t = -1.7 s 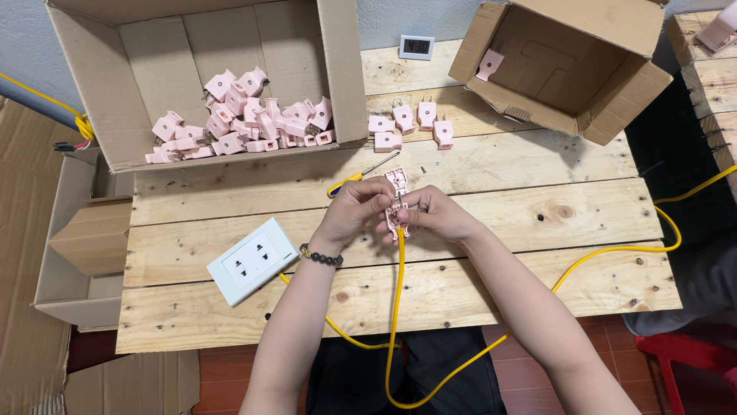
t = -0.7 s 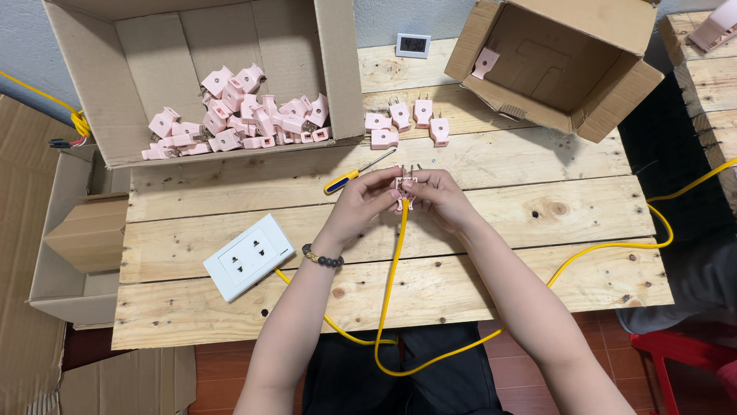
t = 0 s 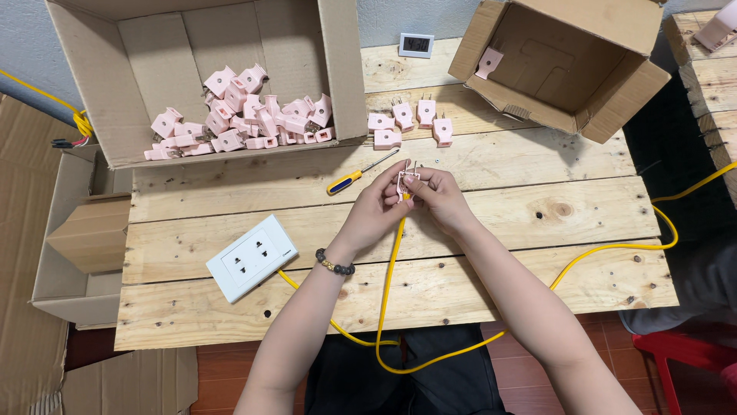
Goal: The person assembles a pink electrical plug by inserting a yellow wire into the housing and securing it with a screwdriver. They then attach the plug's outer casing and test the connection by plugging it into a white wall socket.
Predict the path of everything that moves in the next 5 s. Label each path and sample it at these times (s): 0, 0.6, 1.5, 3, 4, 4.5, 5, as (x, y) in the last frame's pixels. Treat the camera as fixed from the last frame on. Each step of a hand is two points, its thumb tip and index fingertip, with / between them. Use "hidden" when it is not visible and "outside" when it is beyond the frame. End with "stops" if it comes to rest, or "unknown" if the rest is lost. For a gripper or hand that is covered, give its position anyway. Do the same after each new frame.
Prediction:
pink plug body with prongs: (408, 184) (426, 166) (417, 171) (411, 180) (402, 195) (399, 211) (392, 195)
pink plug cover half: (395, 178) (395, 178) (382, 175) (410, 178) (400, 194) (398, 210) (392, 195)
yellow cable: (400, 371) (402, 356) (402, 364) (401, 366) (401, 373) (406, 391) (403, 380)
left hand: (407, 205)/(405, 166) (387, 178)/(386, 162) (402, 191)/(375, 161) (410, 196)/(409, 170) (405, 187)/(386, 199) (401, 188)/(394, 211) (393, 177)/(387, 199)
right hand: (402, 175)/(393, 177) (422, 157)/(412, 162) (413, 163)/(406, 167) (415, 189)/(397, 172) (396, 208)/(399, 150) (399, 222)/(390, 160) (385, 207)/(396, 226)

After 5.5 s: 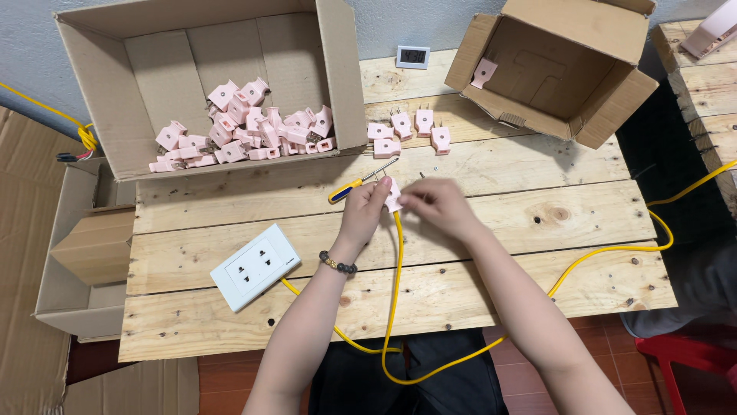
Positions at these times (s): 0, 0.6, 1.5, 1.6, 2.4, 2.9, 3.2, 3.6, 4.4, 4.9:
left hand: (388, 179)/(383, 208) (397, 183)/(390, 210) (394, 181)/(400, 204) (394, 180)/(400, 203) (387, 177)/(396, 202) (395, 180)/(397, 209) (393, 178)/(394, 209) (391, 178)/(393, 208) stops
right hand: (402, 193)/(400, 198) (421, 178)/(420, 174) (398, 193)/(400, 187) (397, 195)/(401, 183) (393, 190)/(389, 183) (394, 198)/(391, 186) (393, 198)/(389, 185) (395, 195)/(389, 183) (437, 169)/(435, 164) (430, 168)/(431, 168)

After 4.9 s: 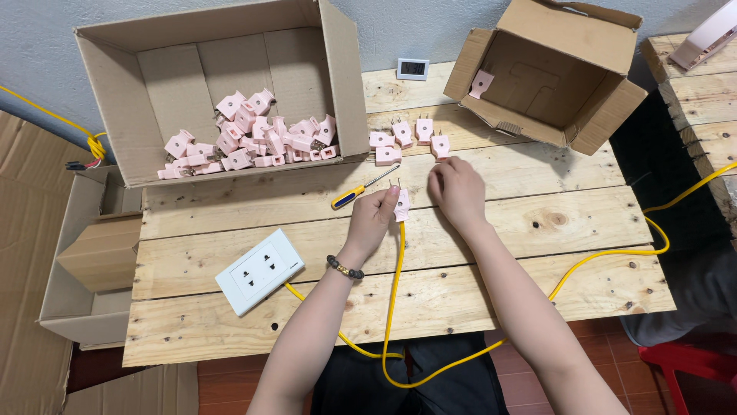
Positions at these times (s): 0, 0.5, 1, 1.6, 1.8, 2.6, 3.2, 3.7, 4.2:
pink plug body with prongs: (401, 204) (400, 204) (397, 200) (437, 159) (442, 155) (436, 158) stops
yellow and blue screwdriver: (360, 189) (360, 189) (360, 189) (368, 185) (375, 177) (391, 188) (388, 185) stops
yellow cable: (405, 386) (405, 379) (405, 376) (414, 348) (415, 343) stops
left hand: (395, 188)/(393, 218) (395, 184)/(395, 214) (392, 184)/(386, 211) (360, 196)/(364, 181) (367, 179)/(370, 174) (387, 190)/(387, 189) (380, 184)/(385, 185) (388, 185)/(386, 178) (383, 187)/(388, 177)
right hand: (433, 176)/(434, 176) (401, 200)/(400, 208) (392, 209)/(389, 201) (431, 166)/(432, 165) (435, 163)/(437, 159) (430, 169)/(435, 163) (428, 170)/(440, 164) stops

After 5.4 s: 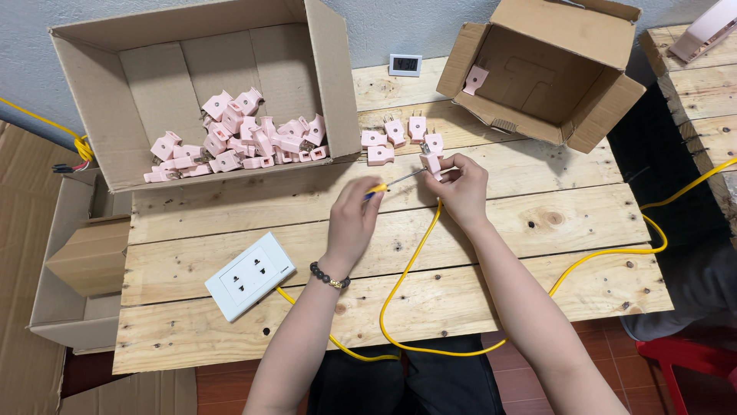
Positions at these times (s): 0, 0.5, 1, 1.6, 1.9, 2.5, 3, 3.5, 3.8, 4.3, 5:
pink plug body with prongs: (432, 165) (434, 165) (433, 164) (432, 166) (435, 161) (436, 160) (434, 161) (445, 150) (453, 159) (453, 166) (406, 200)
yellow and blue screwdriver: (383, 187) (387, 189) (385, 194) (390, 192) (384, 195) (350, 188) (342, 177) stops
white wall socket: (250, 277) (250, 277) (250, 277) (250, 277) (250, 277) (250, 277) (250, 277) (270, 267) (370, 228) (409, 213) (387, 203)
yellow cable: (411, 348) (411, 350) (411, 349) (412, 348) (413, 350) (421, 347) (425, 350) (425, 349) (427, 354) (413, 371) (394, 382)
left hand: (375, 192)/(381, 183) (378, 194)/(383, 181) (377, 193)/(376, 178) (386, 199)/(393, 191) (375, 185)/(389, 193) (346, 211)/(348, 201) (343, 214)/(337, 184) (276, 297)/(254, 245) (364, 259)/(363, 208) (408, 225)/(407, 186) (406, 223)/(416, 213)
right hand: (424, 174)/(438, 166) (425, 174)/(438, 166) (424, 173)/(437, 166) (426, 174)/(436, 168) (428, 171)/(441, 162) (431, 173)/(439, 166) (429, 173)/(437, 163) (440, 160)/(443, 157) (451, 166)/(445, 159) (448, 176)/(437, 154) (413, 200)/(405, 216)

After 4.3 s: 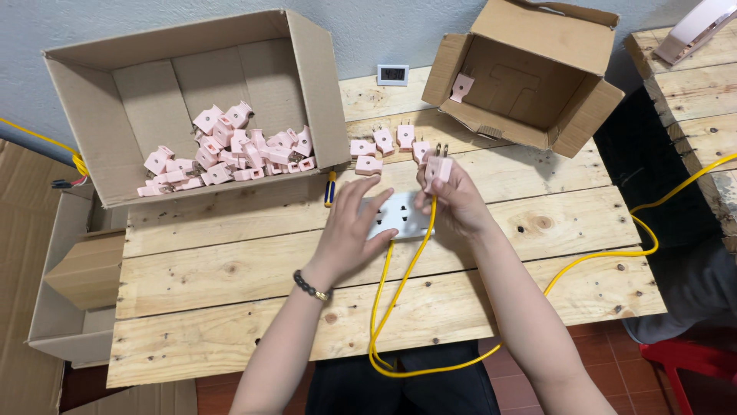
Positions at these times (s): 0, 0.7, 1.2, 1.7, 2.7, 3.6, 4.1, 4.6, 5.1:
pink plug body with prongs: (438, 169) (392, 205) (397, 205) (369, 201) (367, 210) (368, 202) (377, 204) (379, 216) (373, 205)
white wall socket: (395, 217) (370, 208) (370, 208) (383, 214) stops
yellow cable: (401, 375) (382, 386) (380, 379) (380, 366) (391, 361) (401, 352) (395, 366) (394, 361) (401, 354)
left hand: (395, 230)/(393, 190) (390, 227)/(399, 217) (384, 221)/(404, 211) (365, 216)/(361, 199) (377, 210)/(359, 209) (375, 203)/(368, 194) (378, 215)/(373, 195) (381, 222)/(383, 201) (380, 213)/(372, 202)
right hand: (432, 180)/(422, 159) (399, 204)/(393, 221) (409, 202)/(393, 229) (391, 218)/(389, 201) (380, 223)/(375, 201) (387, 219)/(382, 196) (379, 224)/(380, 193) (379, 233)/(373, 192) (383, 244)/(384, 192)

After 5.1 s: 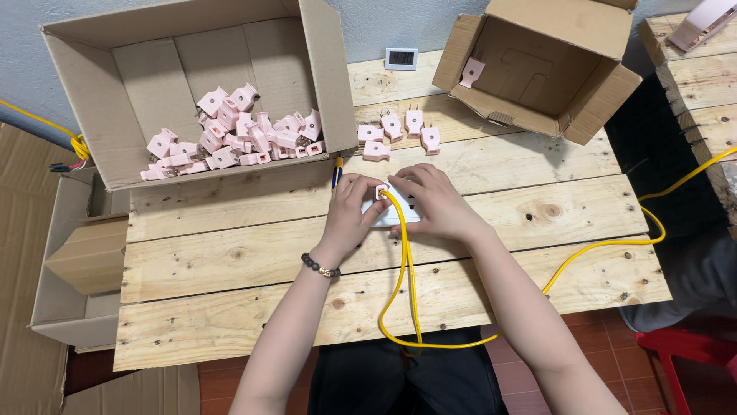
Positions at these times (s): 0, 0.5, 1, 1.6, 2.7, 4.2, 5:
left hand: (388, 202)/(380, 190) (399, 221)/(382, 158) (400, 220)/(378, 156) (399, 218)/(384, 167) (400, 216)/(380, 159) (401, 214)/(377, 152) (401, 216)/(386, 168)
right hand: (392, 233)/(392, 181) (401, 222)/(403, 148) (399, 221)/(405, 146) (398, 220)/(397, 165) (397, 221)/(400, 154) (397, 220)/(400, 158) (399, 218)/(399, 161)

